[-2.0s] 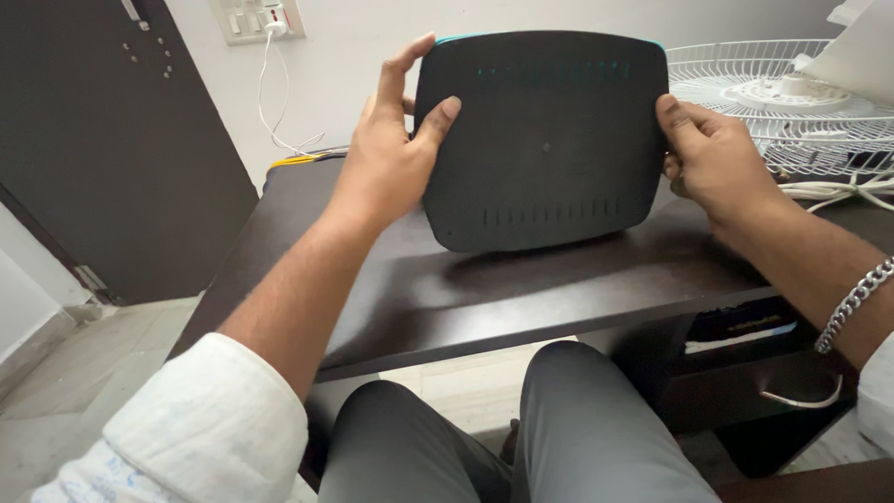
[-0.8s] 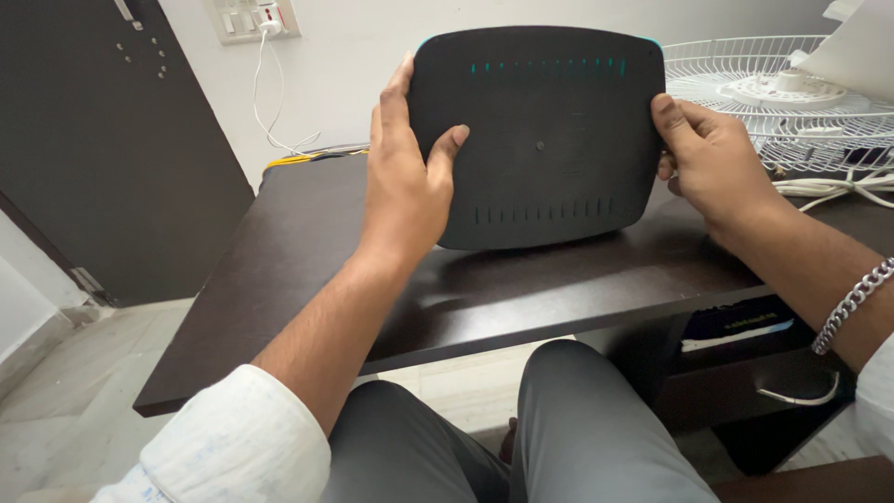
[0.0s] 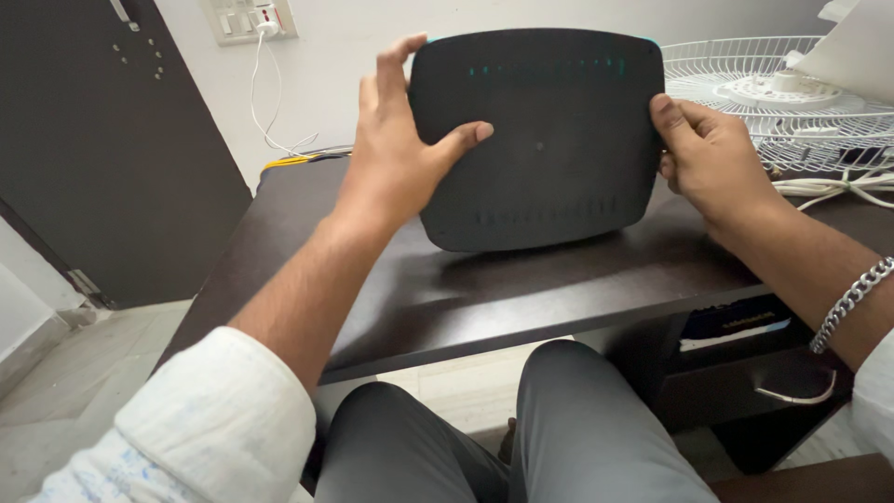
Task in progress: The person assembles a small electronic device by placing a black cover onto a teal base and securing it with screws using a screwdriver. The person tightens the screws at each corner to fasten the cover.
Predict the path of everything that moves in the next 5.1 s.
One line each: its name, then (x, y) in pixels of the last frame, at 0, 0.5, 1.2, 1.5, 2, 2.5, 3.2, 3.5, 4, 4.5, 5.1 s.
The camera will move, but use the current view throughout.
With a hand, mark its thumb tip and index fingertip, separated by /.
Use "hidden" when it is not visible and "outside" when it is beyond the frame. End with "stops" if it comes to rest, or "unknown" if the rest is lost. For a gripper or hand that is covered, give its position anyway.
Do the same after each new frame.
black and teal device base: (538, 144) (531, 146) (527, 145) (518, 149) (522, 150) (531, 145) (523, 155) stops
yellow screwdriver: hidden (673, 122) (795, 86) (815, 166) (786, 193) (791, 182) (709, 76) (699, 43) (700, 50) (708, 52) (700, 44)
black rubber foot with screw: hidden hidden (739, 206) (739, 206) (733, 207) (735, 200) (645, 87) (635, 51) (636, 58) (644, 52) (633, 49)
left hand: (488, 131)/(415, 33) (539, 148)/(573, 5) (581, 131)/(569, 21) (577, 136)/(563, 28) (583, 135)/(569, 25) (593, 131)/(578, 17) (578, 136)/(560, 33) (579, 133)/(564, 33) (585, 117)/(586, 25) (588, 118)/(583, 34) (590, 119)/(586, 35)
right hand: (656, 97)/(632, 130) (650, 106)/(630, 140) (734, 83)/(732, 89) (742, 195)/(741, 185) (727, 207)/(759, 194) (739, 209)/(751, 201) (662, 87)/(653, 93) (650, 53)/(641, 56) (648, 62)/(642, 70) (661, 51)/(648, 63) (643, 56)/(641, 60)

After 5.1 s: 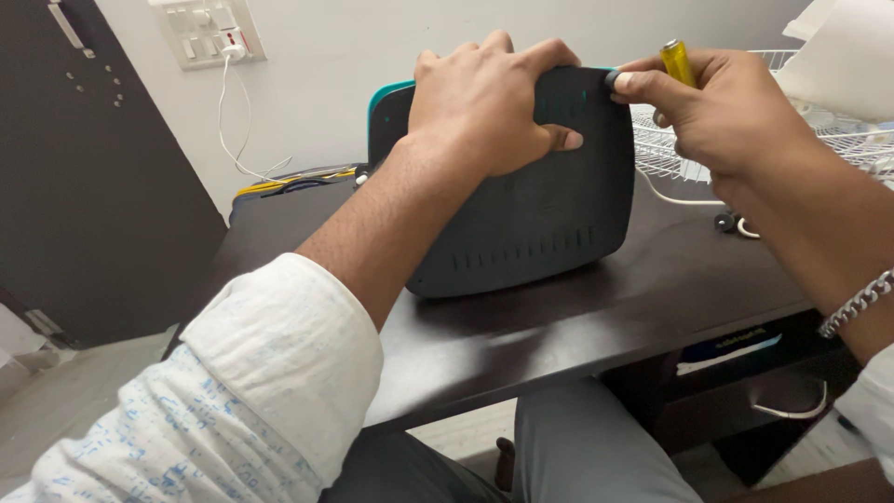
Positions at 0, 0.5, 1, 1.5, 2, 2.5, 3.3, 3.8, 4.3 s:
black and teal device base: (506, 186) (506, 188) (499, 189) (495, 186) (491, 186) stops
yellow screwdriver: (680, 73) (657, 79) (659, 102) (660, 99) (667, 101) (724, 68) (674, 134) (675, 122) (655, 102)
black rubber foot with screw: (613, 81) (611, 87) (603, 89) (595, 79) (595, 85) stops
left hand: (573, 150)/(565, 65) (574, 152)/(565, 67) (579, 145)/(562, 75) (577, 131)/(574, 56) (601, 106)/(588, 68) (600, 101)/(588, 74) (602, 99)/(588, 77) (601, 100)/(591, 75) (600, 102)/(586, 81)
right hand: (623, 86)/(621, 88) (619, 87)/(607, 103) (610, 87)/(609, 99) (608, 81)/(603, 90) (613, 90)/(605, 106) (767, 39)/(725, 60) (631, 120)/(678, 127) (629, 103)/(678, 115) (646, 111)/(645, 91)

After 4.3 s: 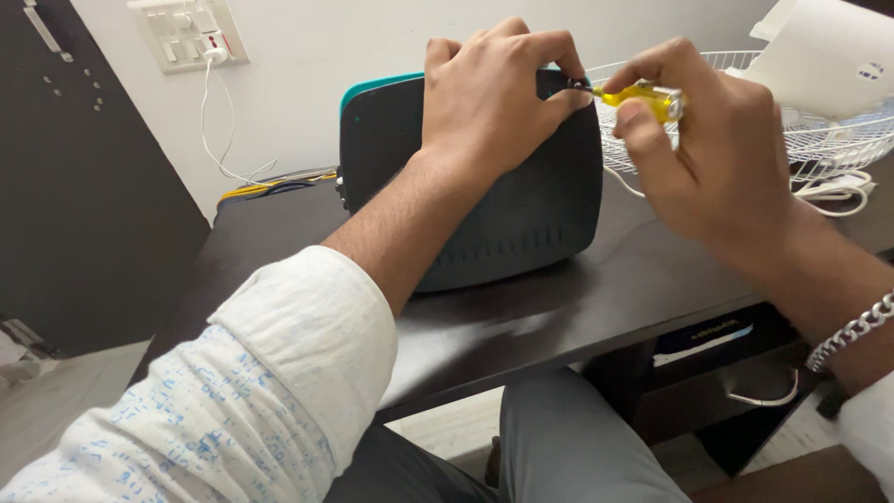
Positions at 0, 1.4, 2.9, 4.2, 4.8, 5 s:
yellow screwdriver: (636, 99) (604, 100) (608, 99) (621, 97) (630, 90) (652, 64)
left hand: (584, 100)/(570, 79) (582, 98)/(569, 75) (582, 99)/(575, 76) (573, 99)/(577, 74) (588, 101)/(583, 72) (585, 137)/(570, 66)
right hand: (627, 109)/(626, 88) (616, 115)/(600, 91) (618, 148)/(606, 112) (634, 121)/(634, 83) (637, 117)/(641, 66) (678, 84)/(684, 33)

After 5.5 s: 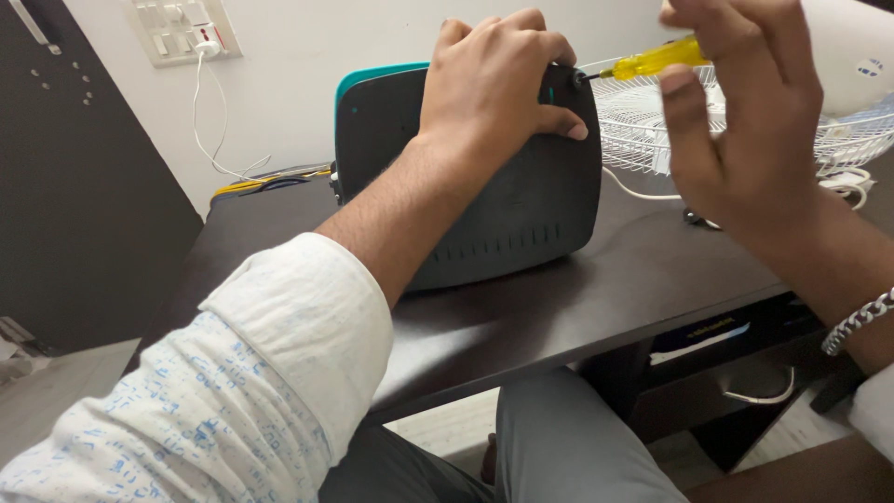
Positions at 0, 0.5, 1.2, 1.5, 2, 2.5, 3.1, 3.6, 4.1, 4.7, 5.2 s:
yellow screwdriver: (651, 61) (644, 77) (645, 79) (615, 81) (617, 90) (637, 73) (632, 64) (617, 82) (791, 29) (756, 190) (732, 197)
left hand: (581, 139)/(568, 61) (579, 131)/(560, 66) (581, 126)/(565, 61) (581, 128)/(565, 64) (583, 129)/(565, 62) (582, 129)/(563, 60) (578, 128)/(562, 59) (571, 126)/(556, 59) (570, 137)/(563, 56) (438, 173)/(316, 70) (426, 270)/(354, 173)
right hand: (638, 98)/(651, 54) (670, 83)/(661, 27) (666, 100)/(683, 8) (625, 109)/(622, 64) (631, 97)/(625, 68) (634, 103)/(674, 67) (655, 72)/(654, 25) (611, 94)/(636, 71) (817, 26)/(802, 40) (710, 212)/(722, 204) (702, 227)/(711, 210)

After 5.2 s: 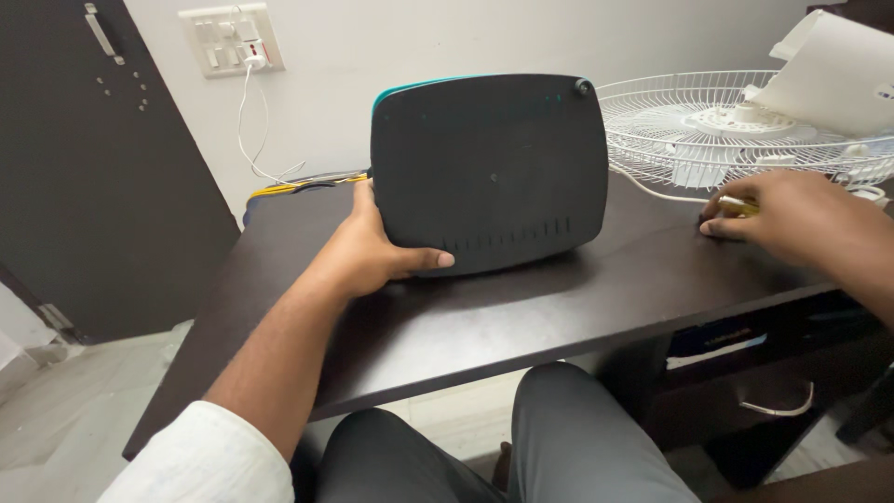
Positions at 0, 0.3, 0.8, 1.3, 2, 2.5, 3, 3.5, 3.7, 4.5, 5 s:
black and teal device base: (492, 177) (489, 175) (489, 176) (494, 174) (501, 176) (513, 177) stops
yellow screwdriver: (738, 207) (725, 203) (671, 214) (655, 218) (537, 147) (486, 93) (464, 95) (478, 97) (475, 90) (460, 73) (463, 73)
black rubber foot with screw: (705, 224) (700, 220) (630, 237) (612, 237) (481, 168) (412, 111) (395, 114) (399, 117) stops
left hand: (447, 263)/(383, 173) (440, 256)/(398, 176) (440, 256)/(401, 183) (437, 225)/(393, 190) (447, 210)/(385, 98) (457, 208)/(392, 102) (464, 209)/(399, 104) (469, 207)/(403, 97) (469, 207)/(403, 98) (474, 204)/(404, 99) (451, 180)/(401, 106)
right hand: (708, 234)/(718, 219) (697, 234)/(713, 214) (625, 247)/(631, 239) (612, 244)/(610, 239) (501, 169)/(499, 159) (432, 110)/(440, 89) (420, 111)/(442, 81) (432, 116)/(459, 84) (434, 122)/(459, 85) (433, 117)/(455, 65) (426, 119)/(446, 90)

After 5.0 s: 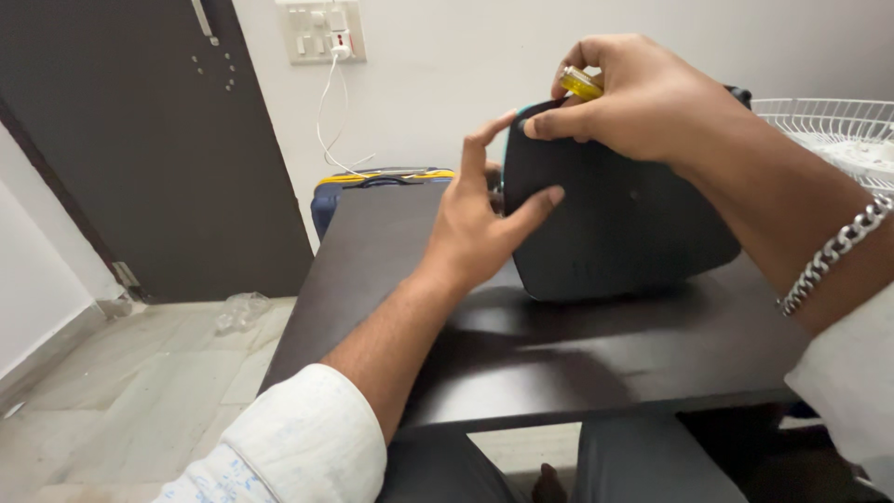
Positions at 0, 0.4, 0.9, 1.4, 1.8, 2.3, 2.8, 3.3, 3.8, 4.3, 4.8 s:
yellow screwdriver: (583, 85) (585, 91) (643, 123) (605, 165) (604, 165) (600, 148) (588, 132) (578, 145) (582, 128) (581, 129) (571, 129)
left hand: (555, 198)/(509, 115) (541, 155)/(515, 104) (531, 141)/(520, 113) (527, 142)/(520, 111) (526, 142)/(519, 114) (528, 143)/(527, 110) (529, 140)/(536, 119) (533, 137)/(530, 96) (529, 138)/(525, 108) stops
right hand: (535, 131)/(558, 101) (533, 134)/(561, 110) (648, 52)/(619, 80) (561, 169)/(567, 147) (567, 177)/(563, 153) (564, 164)/(556, 139) (550, 159)/(566, 98) (565, 171)/(575, 115) (605, 139)/(604, 65) (610, 133)/(591, 75) (608, 131)/(581, 99)

